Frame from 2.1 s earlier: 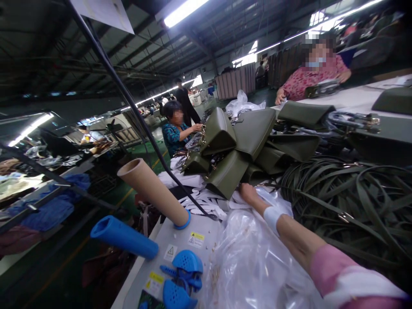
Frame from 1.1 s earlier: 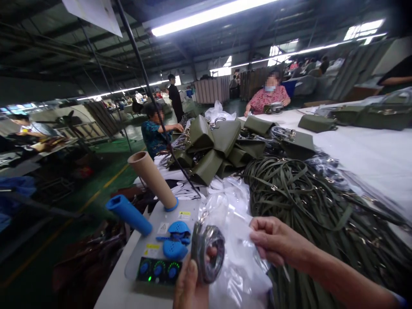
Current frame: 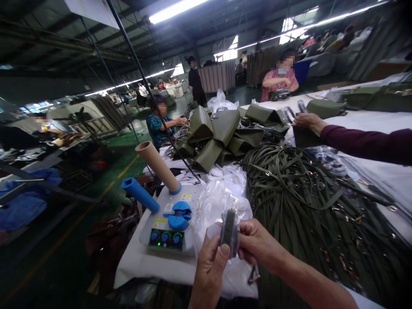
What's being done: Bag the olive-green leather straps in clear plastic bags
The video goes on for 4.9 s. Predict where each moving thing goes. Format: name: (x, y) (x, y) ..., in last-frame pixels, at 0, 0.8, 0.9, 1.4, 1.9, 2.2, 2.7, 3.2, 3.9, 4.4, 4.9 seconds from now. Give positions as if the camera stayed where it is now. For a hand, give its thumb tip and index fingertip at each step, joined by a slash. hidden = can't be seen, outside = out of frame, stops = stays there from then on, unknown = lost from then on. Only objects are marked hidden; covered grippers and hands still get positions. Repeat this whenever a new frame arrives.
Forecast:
coiled olive strap in plastic sleeve: (229, 233) (240, 231) (240, 229) (237, 232) (233, 228) (233, 225) (231, 228) (230, 227) (227, 229) stops
white paper band: (215, 230) (264, 260) (257, 255) (239, 230) (237, 230) (238, 228) (231, 229) (237, 229) (234, 234) (230, 234) (209, 226)
left hand: (225, 244)/(232, 237) (242, 246)/(246, 243) (245, 247)/(252, 243) (233, 234)/(230, 225) (233, 227)/(236, 228) (238, 237)/(240, 234) (232, 229)/(232, 229) (234, 234)/(238, 230) (228, 241)/(231, 238) (225, 240)/(229, 235) (214, 223)/(208, 224)
right hand: (226, 235)/(232, 248) (264, 255)/(240, 259) (257, 246)/(236, 250) (246, 225)/(246, 233) (240, 233)/(244, 249) (244, 227)/(250, 242) (239, 228)/(245, 236) (241, 230)/(245, 243) (238, 234)/(242, 244) (237, 228)/(231, 230) (261, 255)/(251, 254)

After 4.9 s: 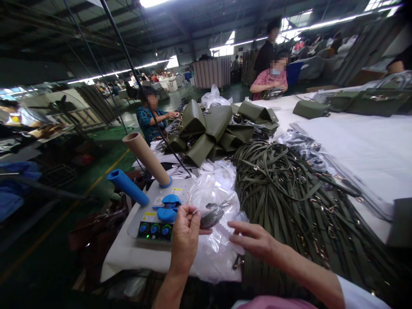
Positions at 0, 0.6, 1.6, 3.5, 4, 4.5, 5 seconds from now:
coiled olive strap in plastic sleeve: (211, 217) (218, 220) (211, 219) (362, 144) (362, 144) hidden hidden
white paper band: (195, 215) (215, 218) (219, 230) hidden hidden hidden hidden
long olive strap with metal clasps: hidden hidden hidden (255, 157) (250, 141) (276, 146) (253, 218)
left hand: (200, 212)/(194, 213) (213, 219)/(213, 218) (216, 235)/(222, 233) unknown
right hand: (243, 240)/(234, 239) (221, 219)/(226, 232) (220, 224)/(218, 229) (261, 159)/(261, 159) (260, 143)/(254, 143) (289, 151)/(280, 145) (252, 225)/(253, 230)

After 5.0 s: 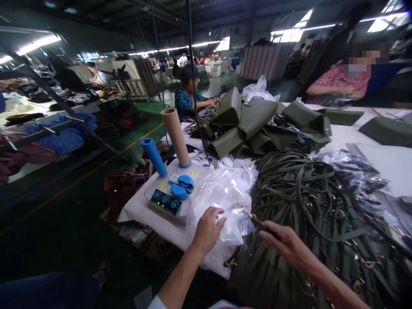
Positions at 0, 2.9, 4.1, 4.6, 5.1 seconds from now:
long olive strap with metal clasps: (264, 228) (235, 215) (267, 178) (238, 244) (243, 219)
long clear plastic sleeve: hidden (126, 283) hidden (160, 215) (203, 282)
left hand: (226, 220)/(228, 216) (98, 208)/(93, 219) unknown
right hand: (260, 234)/(259, 239) (218, 175)/(213, 197) (254, 143)/(252, 147) (229, 213)/(226, 229) (228, 216)/(215, 227)

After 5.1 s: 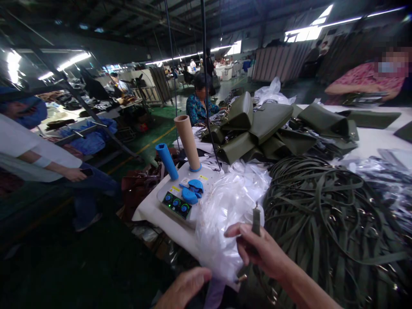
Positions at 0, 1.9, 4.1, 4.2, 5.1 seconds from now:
long olive strap with metal clasps: (256, 230) (281, 255) (258, 248) (258, 254) (261, 263)
long clear plastic sleeve: (214, 292) (238, 264) (232, 255) (237, 257) (255, 264)
left hand: (201, 275)/(207, 271) (240, 262)/(233, 262) (222, 251)/(226, 249) (228, 252)/(233, 249) (248, 260)/(256, 256)
right hand: (240, 226)/(227, 236) (295, 266)/(285, 259) (334, 241)/(297, 224) unknown

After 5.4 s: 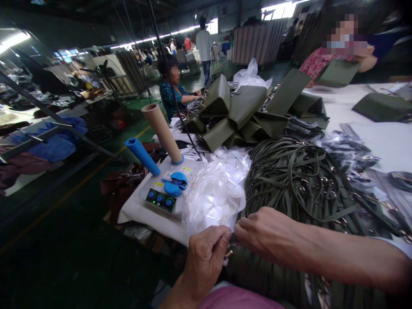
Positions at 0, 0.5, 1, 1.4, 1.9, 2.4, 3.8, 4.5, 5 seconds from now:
long olive strap with metal clasps: (233, 238) (232, 228) (231, 218) (235, 225) (228, 227) (230, 226) (223, 248) (188, 217) (211, 215)
long clear plastic sleeve: (230, 233) (230, 231) (229, 229) (229, 227) (223, 230) (226, 229) (212, 248) (164, 236) hidden
right hand: (246, 240)/(246, 242) (257, 235)/(247, 233) (250, 221)/(245, 222) (245, 228)/(245, 228) (240, 232)/(243, 234) (234, 226)/(240, 226) (236, 260)/(236, 260) (202, 221)/(207, 213) (219, 208)/(222, 205)

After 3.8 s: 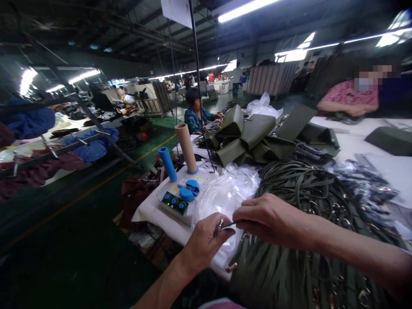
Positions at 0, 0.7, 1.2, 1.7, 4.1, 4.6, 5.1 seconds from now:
long olive strap with metal clasps: (230, 224) (205, 204) (224, 196) hidden hidden hidden (104, 247)
long clear plastic sleeve: (222, 227) (185, 217) hidden hidden hidden hidden (102, 251)
left hand: (235, 229)/(232, 230) (204, 211)/(204, 205) unknown
right hand: (240, 227)/(240, 231) (217, 202)/(220, 201) (230, 192)/(232, 191) (198, 208)/(200, 204) unknown

